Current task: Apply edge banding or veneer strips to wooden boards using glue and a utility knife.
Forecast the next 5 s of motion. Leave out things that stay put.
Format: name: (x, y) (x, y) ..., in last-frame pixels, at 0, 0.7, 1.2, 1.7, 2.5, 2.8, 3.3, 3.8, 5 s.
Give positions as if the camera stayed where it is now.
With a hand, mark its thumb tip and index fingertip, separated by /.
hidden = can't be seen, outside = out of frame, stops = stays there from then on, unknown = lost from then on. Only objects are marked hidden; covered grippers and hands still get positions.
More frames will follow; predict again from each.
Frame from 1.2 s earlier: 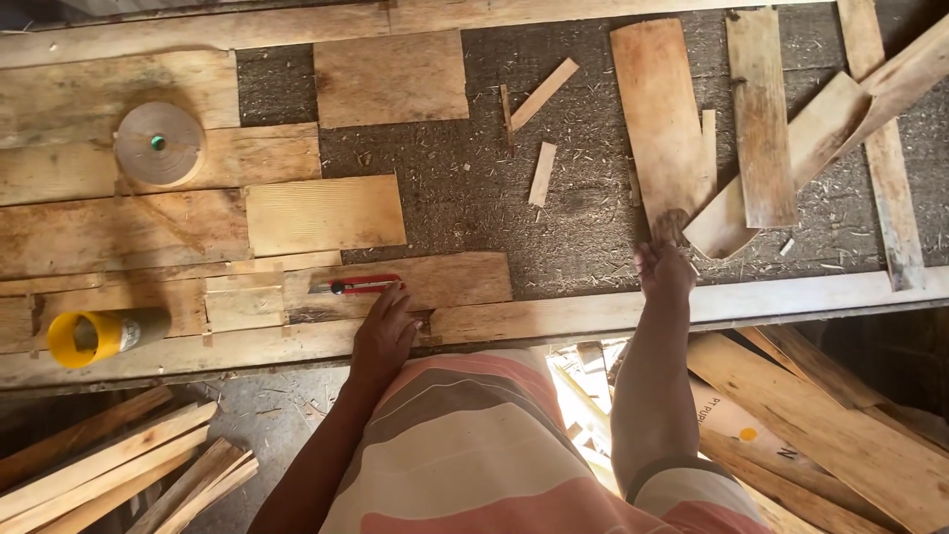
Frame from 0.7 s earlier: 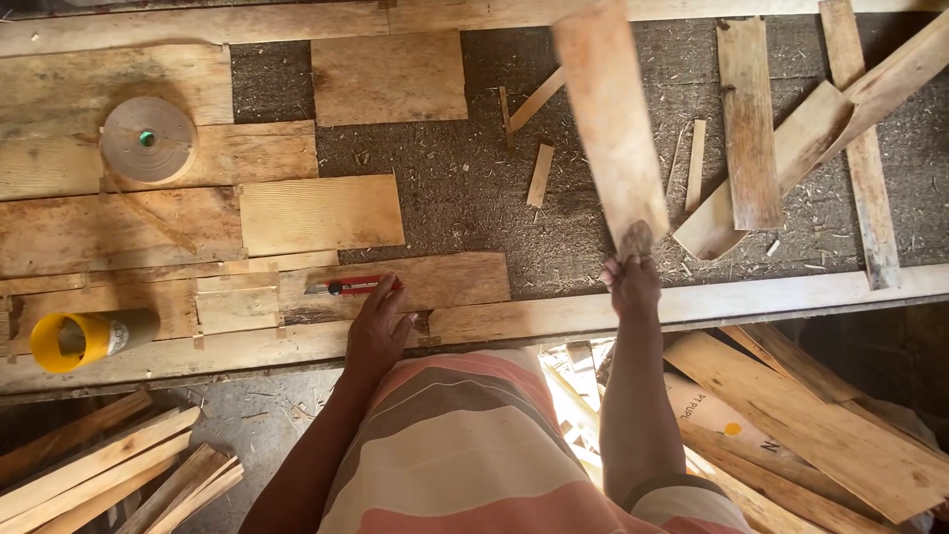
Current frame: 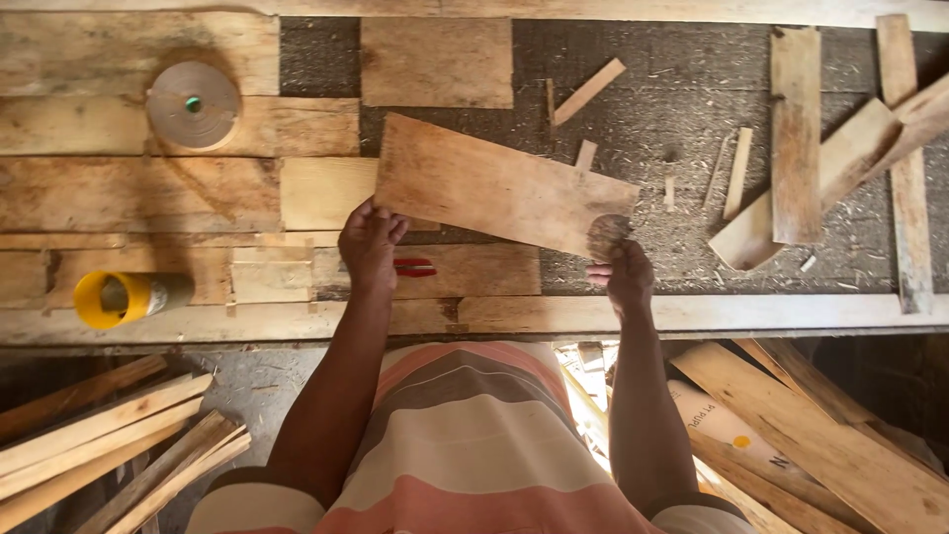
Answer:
long veneer sheet with dark knot: (504, 187) (494, 188) (532, 206) (544, 245) (553, 250) (585, 225) (545, 158) (436, 87) (385, 54)
short wide pale veneer sheet: (436, 62) (436, 62) (436, 62) (430, 57) (464, 87) (546, 139) (565, 172) stops
left hand: (385, 205)/(384, 196) (388, 228)/(384, 222) (377, 143)/(369, 137) (409, 84)/(357, 59) (409, 115)/(407, 104) (484, 162)/(490, 157) (412, 159)/(420, 159) (315, 137)/(306, 119) (288, 120)/(277, 82)
right hand: (612, 249)/(604, 248) (615, 221)/(599, 215) (601, 253)/(593, 250) (609, 304)/(604, 297) (616, 302)/(613, 298) (647, 295)/(640, 292) (628, 221)/(617, 214) (534, 135)/(524, 136) (481, 93)/(476, 100)

